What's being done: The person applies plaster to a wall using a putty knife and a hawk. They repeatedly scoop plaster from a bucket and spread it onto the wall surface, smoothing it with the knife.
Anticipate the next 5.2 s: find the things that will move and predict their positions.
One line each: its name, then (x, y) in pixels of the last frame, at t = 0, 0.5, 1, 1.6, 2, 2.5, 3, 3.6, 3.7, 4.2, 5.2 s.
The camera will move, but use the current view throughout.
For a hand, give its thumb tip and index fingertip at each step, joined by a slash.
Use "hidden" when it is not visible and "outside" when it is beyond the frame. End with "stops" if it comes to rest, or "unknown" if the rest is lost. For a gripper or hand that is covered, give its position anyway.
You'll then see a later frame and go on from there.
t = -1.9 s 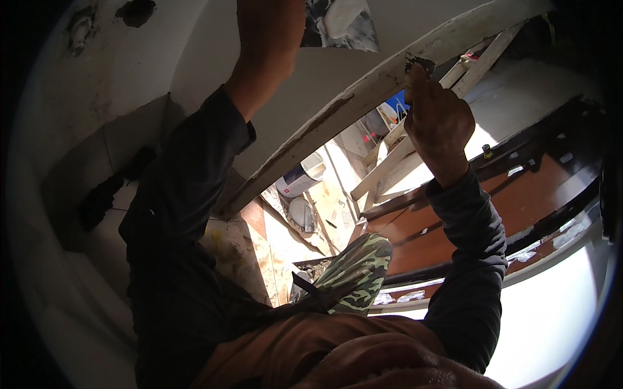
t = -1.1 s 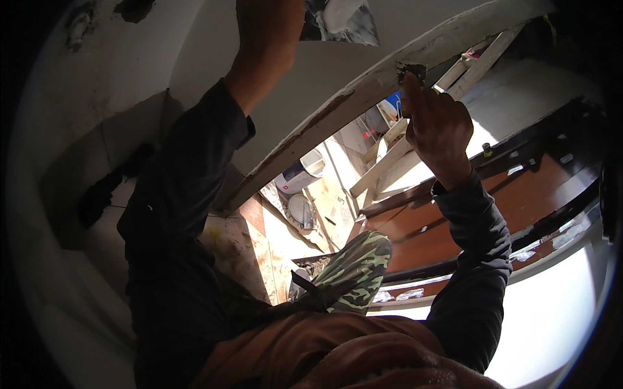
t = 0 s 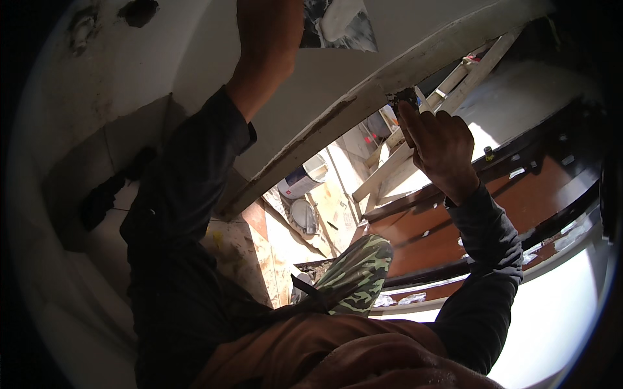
dark metal plaster plate (hawk): (334, 19) (330, 16) (329, 13) (322, 12) (323, 14) (323, 5) (323, 12) (328, 9) (331, 10) (338, 16) (341, 21)
small putty knife: (405, 111) (383, 124) (414, 99) (450, 64) (457, 43) (407, 102) (455, 53) (441, 97) (427, 84) (418, 91) (372, 120)
right hand: (413, 122)/(402, 98) (391, 135)/(388, 115) (420, 117)/(410, 92) (460, 81)/(450, 58) (460, 61)/(461, 54) (415, 113)/(414, 100) (469, 70)/(457, 49) (442, 102)/(436, 80) (434, 100)/(428, 80) (424, 95)/(418, 76) (381, 132)/(375, 110)

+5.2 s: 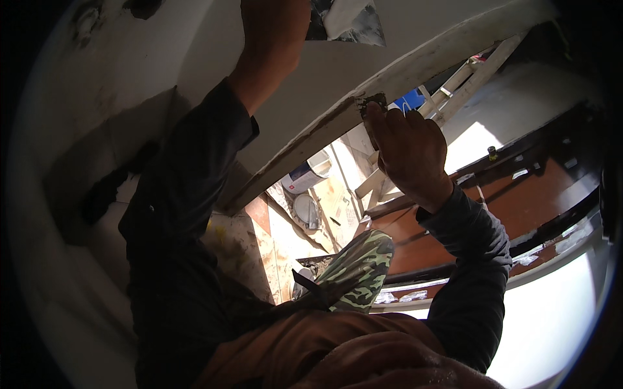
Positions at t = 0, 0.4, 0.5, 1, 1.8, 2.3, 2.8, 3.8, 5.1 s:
dark metal plaster plate (hawk): (343, 17) (343, 22) (347, 22) (347, 22) (369, 30) (347, 24) (350, 26) (357, 30) (358, 26)
small putty knife: (374, 116) (380, 118) (381, 101) (368, 114) (381, 90) (358, 125) (341, 129) (312, 149) (341, 125)
left hand: outside outside outside outside (352, 7)/(363, 6) outside outside outside outside
right hand: (383, 128)/(377, 106) (391, 121)/(377, 100) (397, 114)/(380, 88) (383, 124)/(366, 102) (391, 118)/(383, 94) (375, 138)/(357, 118) (353, 144)/(341, 122) (323, 168)/(312, 147) (334, 140)/(340, 113)

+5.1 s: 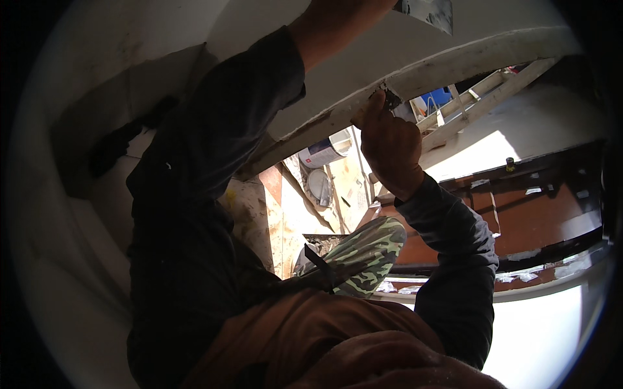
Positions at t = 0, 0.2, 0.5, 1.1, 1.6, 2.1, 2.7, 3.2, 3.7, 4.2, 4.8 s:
dark metal plaster plate (hawk): (426, 11) (424, 13) (422, 8) (419, 11) (423, 10) (422, 12) (426, 8) (422, 9) (420, 7) (417, 7) outside
small putty knife: (381, 104) (352, 116) (363, 123) (407, 114) (406, 107) (371, 107) (352, 133) (352, 119) (369, 129) (389, 103) (426, 92)
right hand: (370, 118)/(382, 92) (341, 132)/(351, 108) (368, 138)/(360, 112) (413, 123)/(400, 95) (411, 119)/(400, 94) (377, 119)/(370, 101) (356, 141)/(346, 118) (359, 136)/(352, 112) (371, 133)/(364, 113) (395, 120)/(386, 98) (428, 105)/(421, 83)

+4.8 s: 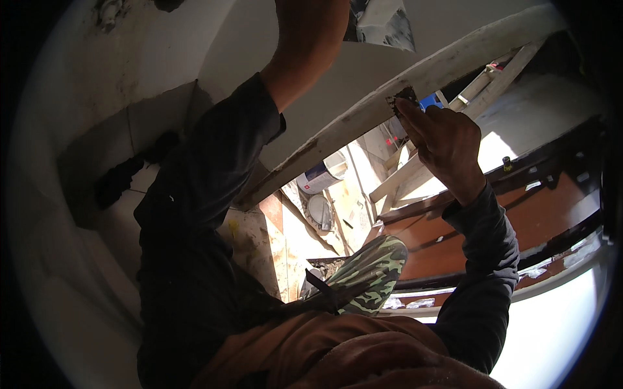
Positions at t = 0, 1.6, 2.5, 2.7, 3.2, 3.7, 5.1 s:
dark metal plaster plate (hawk): (378, 18) (366, 11) (373, 28) (372, 30) (363, 26) (369, 18) (381, 34)
small putty knife: (406, 109) (408, 118) (479, 89) (478, 60) (485, 62) (491, 116) (511, 61)
left hand: outside outside (359, 0)/(367, 0) (359, 1)/(366, 4) outside outside (369, 6)/(377, 7)
right hand: (410, 121)/(400, 100) (420, 136)/(402, 107) (479, 108)/(485, 88) (486, 79)/(477, 54) (498, 76)/(482, 53) (491, 130)/(493, 110) (510, 78)/(511, 67)

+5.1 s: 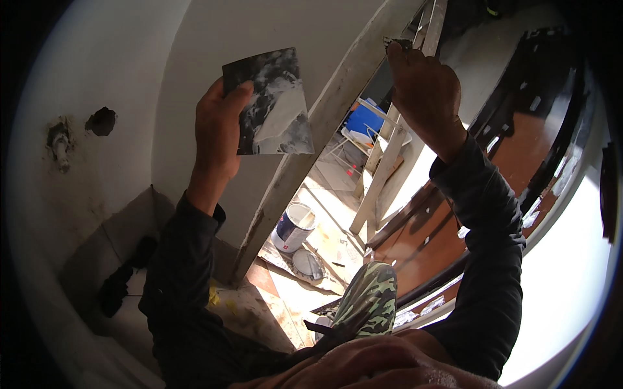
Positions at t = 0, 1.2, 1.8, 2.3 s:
dark metal plaster plate (hawk): (269, 102) (293, 112) (295, 111) (296, 118)
small putty knife: (399, 54) (389, 131) (357, 181) (365, 138)
left hand: (249, 83)/(257, 78) (259, 92)/(277, 83) (260, 88)/(282, 76) (276, 87)/(289, 85)
right hand: (405, 71)/(401, 60) (382, 151)/(379, 119) (368, 175)/(364, 182) (376, 159)/(368, 136)

